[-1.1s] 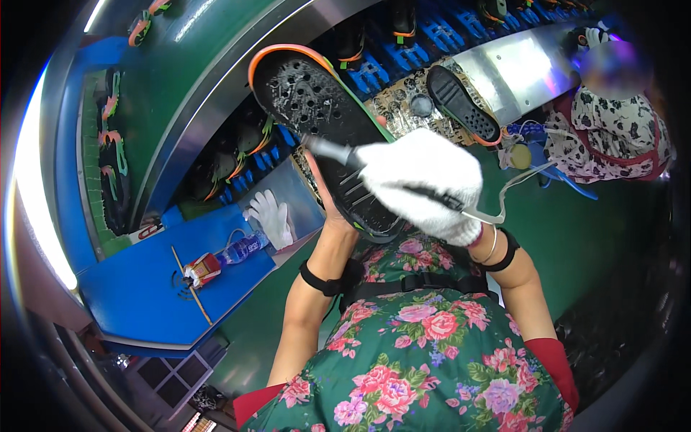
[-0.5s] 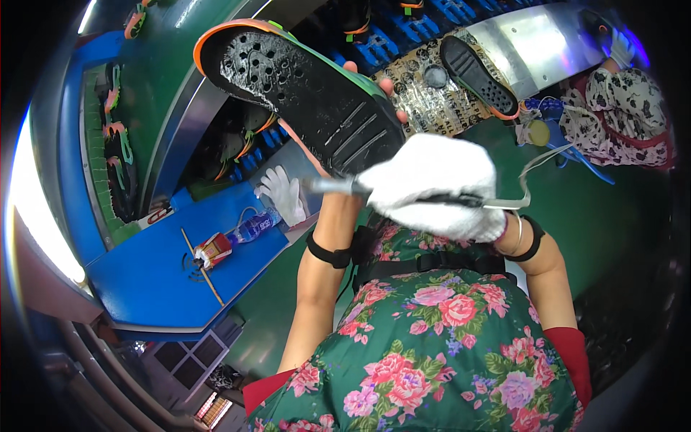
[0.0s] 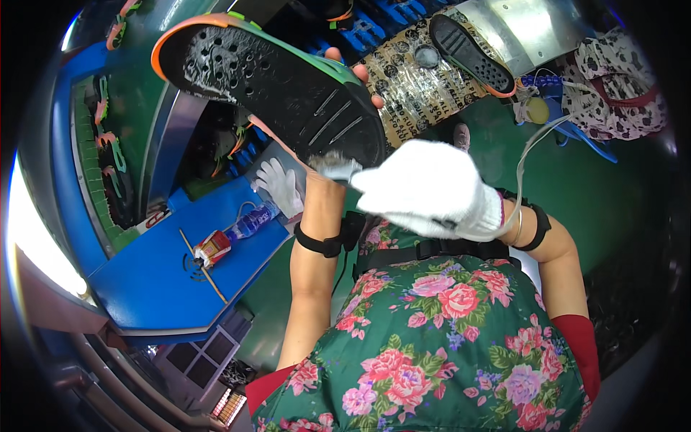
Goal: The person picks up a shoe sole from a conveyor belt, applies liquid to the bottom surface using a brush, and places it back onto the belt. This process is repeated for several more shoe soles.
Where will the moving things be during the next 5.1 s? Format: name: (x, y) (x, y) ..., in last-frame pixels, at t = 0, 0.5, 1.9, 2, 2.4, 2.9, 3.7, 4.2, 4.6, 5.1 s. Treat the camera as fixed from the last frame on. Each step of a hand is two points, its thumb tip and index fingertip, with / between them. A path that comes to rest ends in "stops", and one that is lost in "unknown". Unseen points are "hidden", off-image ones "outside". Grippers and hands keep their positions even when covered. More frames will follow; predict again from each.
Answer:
black shoe sole with orange and green trim: (275, 92) (314, 96) (277, 132) (247, 151) (166, 193) (106, 152) stops
black shoe sole with orange and green trim: hidden hidden hidden hidden hidden hidden outside (190, 87) (322, 126) (353, 133)
glue brush with feed tube: (383, 186) (386, 206) (413, 162) (435, 141) (430, 115) (413, 124) (440, 112) (427, 103) (329, 123) (347, 91)
left hand: (244, 120)/(311, 48) (243, 110)/(347, 58) (238, 171)/(302, 114) (219, 200)/(269, 134) (168, 249)/(184, 179) (134, 187)/(140, 182) outside (191, 124)/(180, 117) (312, 147)/(332, 118) (289, 153)/(339, 99)
right hand: (384, 204)/(370, 198) (385, 217)/(372, 208) (435, 177)/(428, 164) (455, 144)/(448, 126) (443, 115)/(431, 99) (418, 124)/(406, 110) (449, 112)/(439, 98) (445, 101)/(427, 90) (360, 132)/(335, 102) (369, 135)/(346, 118)

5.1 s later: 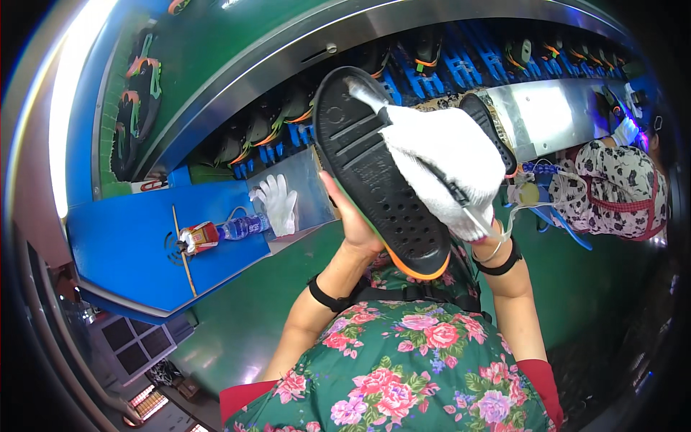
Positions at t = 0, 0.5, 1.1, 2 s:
black shoe sole with orange and green trim: (378, 175) (380, 172) (363, 168) (349, 153)
glue brush with feed tube: (405, 138) (396, 155) (399, 165) (405, 204)
left hand: (318, 173)/(375, 143) (320, 175)/(391, 152) (325, 162)/(403, 161) (302, 157)/(386, 150)
right hand: (408, 177)/(398, 158) (404, 195)/(385, 170) (398, 205)/(390, 186) (401, 229)/(391, 212)

